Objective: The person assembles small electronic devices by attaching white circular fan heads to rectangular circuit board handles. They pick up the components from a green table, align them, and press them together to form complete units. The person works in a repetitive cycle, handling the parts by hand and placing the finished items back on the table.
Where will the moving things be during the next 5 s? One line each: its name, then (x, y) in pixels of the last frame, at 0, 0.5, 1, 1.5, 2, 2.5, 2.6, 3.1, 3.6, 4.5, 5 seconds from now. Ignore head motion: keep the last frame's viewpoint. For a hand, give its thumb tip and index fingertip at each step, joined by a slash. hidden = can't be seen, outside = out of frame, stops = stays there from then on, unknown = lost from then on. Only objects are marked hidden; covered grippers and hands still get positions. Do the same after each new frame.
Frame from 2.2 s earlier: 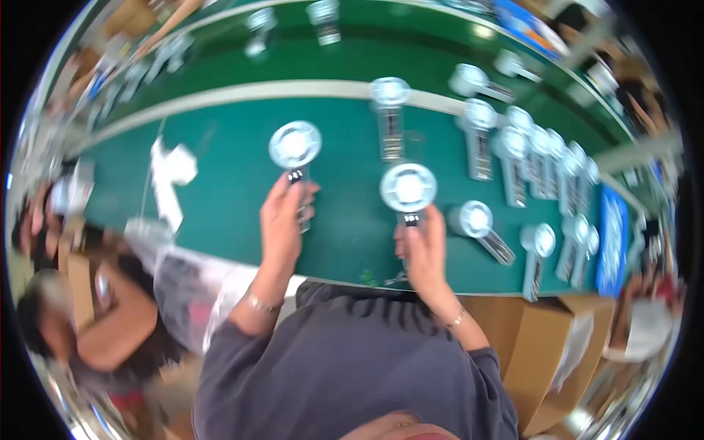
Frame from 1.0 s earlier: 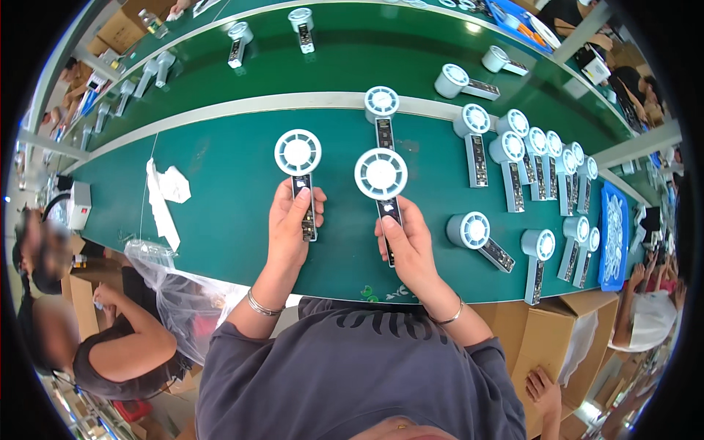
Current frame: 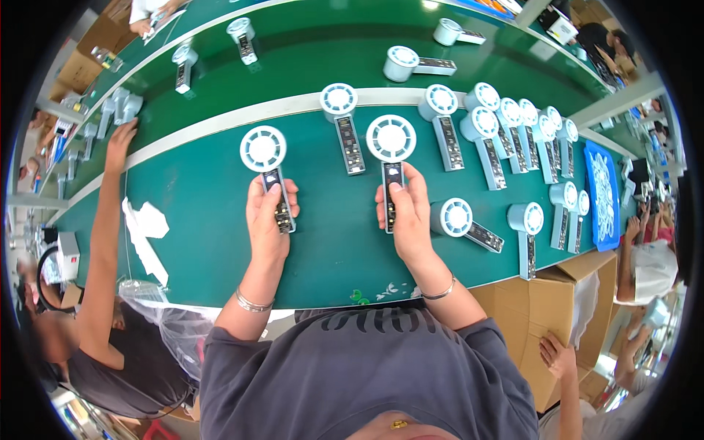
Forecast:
pale blue handheld fan: (271, 174) (250, 165) (248, 167) (263, 174) (273, 173) (272, 174) (272, 175) (275, 174) (277, 177) (270, 154) (268, 175)
pale blue handheld fan: (392, 166) (381, 153) (382, 152) (399, 169) (397, 169) (399, 170) (400, 170) (394, 169) (396, 169) (385, 153) (400, 164)
left hand: (275, 184)/(277, 176) (251, 175)/(257, 171) (248, 177)/(258, 171) (271, 184)/(271, 177) (280, 184)/(278, 176) (280, 184)/(278, 176) (281, 185)/(278, 176) (284, 186)/(282, 175) (287, 190)/(282, 177) (268, 172)/(276, 169) (279, 181)/(279, 173)
right hand: (393, 184)/(395, 165) (380, 176)/(391, 156) (376, 180)/(391, 157) (397, 187)/(402, 166) (396, 188)/(401, 164) (397, 187)/(400, 165) (396, 187)/(401, 165) (394, 188)/(399, 164) (394, 188)/(401, 165) (372, 179)/(385, 154) (399, 182)/(408, 160)

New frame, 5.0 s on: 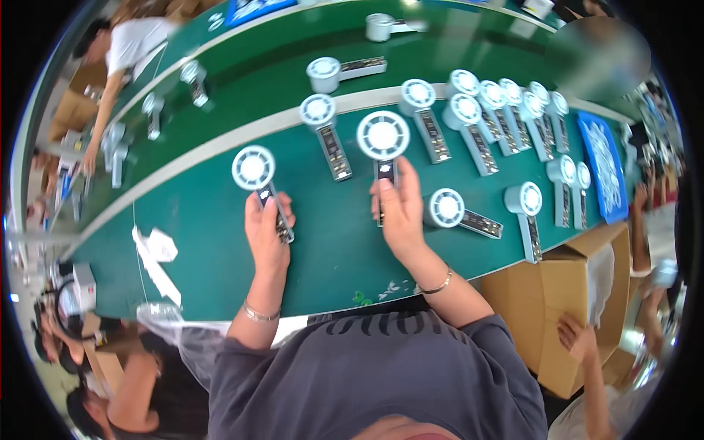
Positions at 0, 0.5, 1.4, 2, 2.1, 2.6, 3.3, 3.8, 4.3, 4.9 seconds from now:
pale blue handheld fan: (263, 190) (276, 186) (265, 189) (262, 185) (256, 187) (250, 180) (259, 187) (275, 188) stops
left hand: (273, 195)/(273, 187) (282, 196)/(280, 189) (274, 197)/(273, 189) (269, 197)/(270, 190) (260, 198)/(264, 192) (247, 187)/(261, 185) (270, 194)/(269, 190) (285, 197)/(280, 188) stops
right hand: (384, 180)/(392, 158) (387, 181)/(391, 159) (385, 183)/(391, 161) (376, 184)/(387, 162) (368, 182)/(381, 159) (365, 182)/(382, 156) (368, 185)/(388, 157) (379, 189)/(387, 163) (379, 187)/(386, 163) (383, 184)/(387, 162)

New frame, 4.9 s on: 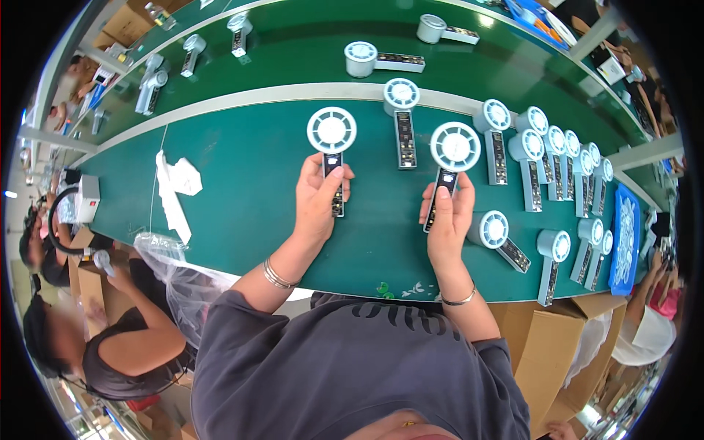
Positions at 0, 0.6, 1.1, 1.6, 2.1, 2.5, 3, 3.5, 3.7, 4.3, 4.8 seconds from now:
pale blue handheld fan: (332, 156) (331, 155) (327, 156) (310, 145) (230, 133) (223, 141) stops
pale blue handheld fan: (449, 172) (448, 172) (447, 172) (421, 170) (285, 113) (293, 119) stops
pale blue handheld fan: (377, 60) (377, 60) (377, 60) (377, 60) (377, 60) (377, 60) (324, 39) (347, 218) (348, 208) (331, 176) (349, 146)
pale blue handheld fan: (444, 31) (444, 31) (444, 31) (444, 31) (444, 31) (435, 30) (392, 30) (385, 45) (416, 162) (422, 149) (442, 152)
left hand: (340, 168)/(336, 156) (338, 168)/(334, 155) (334, 169)/(330, 158) (324, 158)/(314, 148) (239, 140)/(237, 151) (311, 75)/(308, 37) (300, 48)/(318, 32) (328, 210)/(359, 203) (330, 213)/(331, 190) (345, 182)/(339, 169) (352, 158)/(352, 149)

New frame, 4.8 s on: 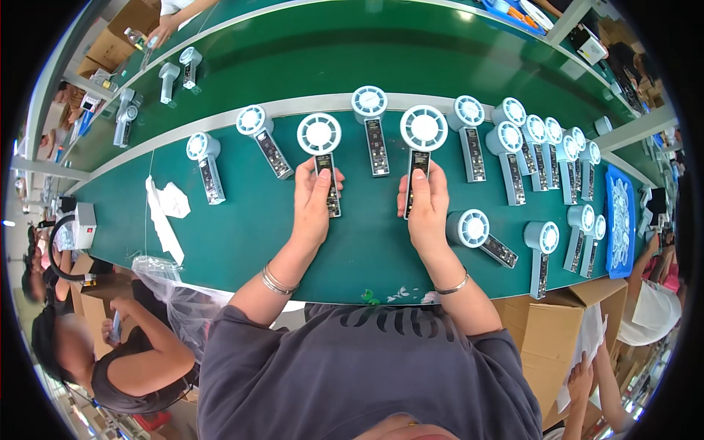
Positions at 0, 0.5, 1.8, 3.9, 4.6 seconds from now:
pale blue handheld fan: (323, 158) (324, 162) (320, 165) (301, 151) (303, 151)
pale blue handheld fan: (420, 154) (417, 159) (423, 160) (438, 154) (438, 156)
left hand: (326, 170)/(327, 161) (329, 173)/(327, 164) (328, 179)/(322, 166) (300, 163)/(305, 160) (301, 162)/(305, 159)
right hand: (418, 171)/(414, 161) (414, 173)/(410, 165) (419, 175)/(419, 163) (401, 165)/(408, 153) (400, 166)/(407, 153)

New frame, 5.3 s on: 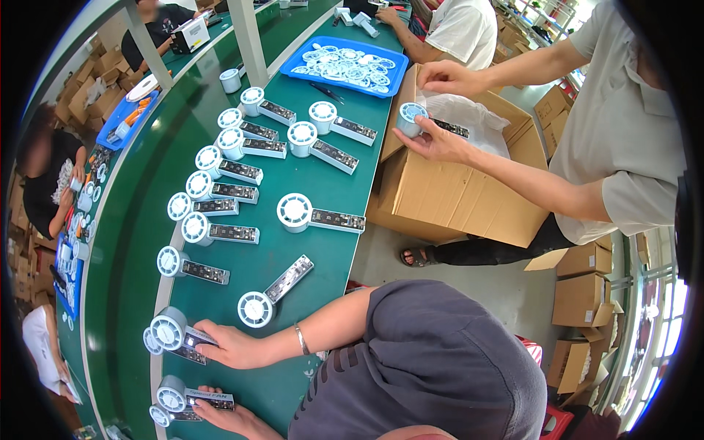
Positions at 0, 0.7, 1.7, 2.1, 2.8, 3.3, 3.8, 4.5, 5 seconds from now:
pale blue handheld fan: (187, 396) (187, 396) (188, 396) (187, 394) (175, 381) (178, 384) (180, 386) (176, 383) (187, 390)

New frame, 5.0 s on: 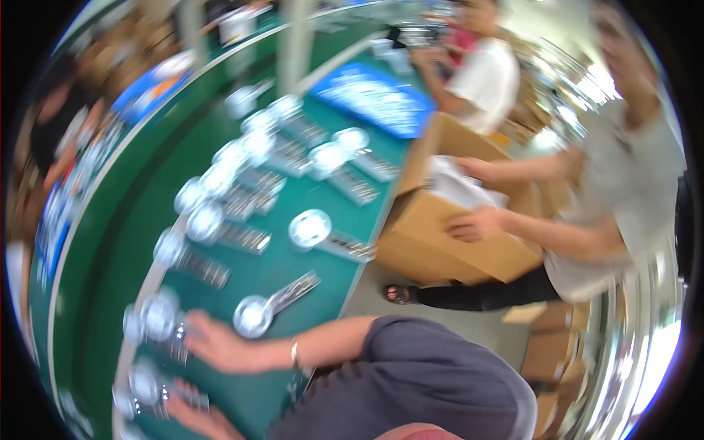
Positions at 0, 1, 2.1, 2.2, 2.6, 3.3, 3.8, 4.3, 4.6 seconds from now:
pale blue handheld fan: (163, 388) (155, 423) (150, 432) (151, 430) (146, 433) stops
pale blue handheld fan: (176, 322) (159, 364) (140, 371) (141, 372) stops
pale blue handheld fan: (146, 332) (146, 332) (146, 332) (146, 332) (146, 332) (155, 330) (161, 328) (145, 345) (149, 342)
pale blue handheld fan: (271, 307) (271, 307) (271, 307) (271, 307) (271, 307) (254, 299) (223, 302) (164, 301) (169, 293)
left hand: (169, 397)/(172, 389) (170, 406)/(159, 405) (154, 423)/(155, 424) (154, 422)/(158, 424) (154, 387)/(140, 389) (163, 327)/(155, 333) (172, 330)/(169, 322) (162, 342)/(162, 331) (165, 340)/(166, 329)
right hand: (188, 343)/(184, 323) (177, 378)/(172, 360) (153, 381)/(154, 365) (153, 382)/(153, 364) (230, 356)/(218, 329) (273, 301)/(266, 288) (232, 321)/(234, 301) (177, 303)/(173, 293) (181, 298)/(178, 285)

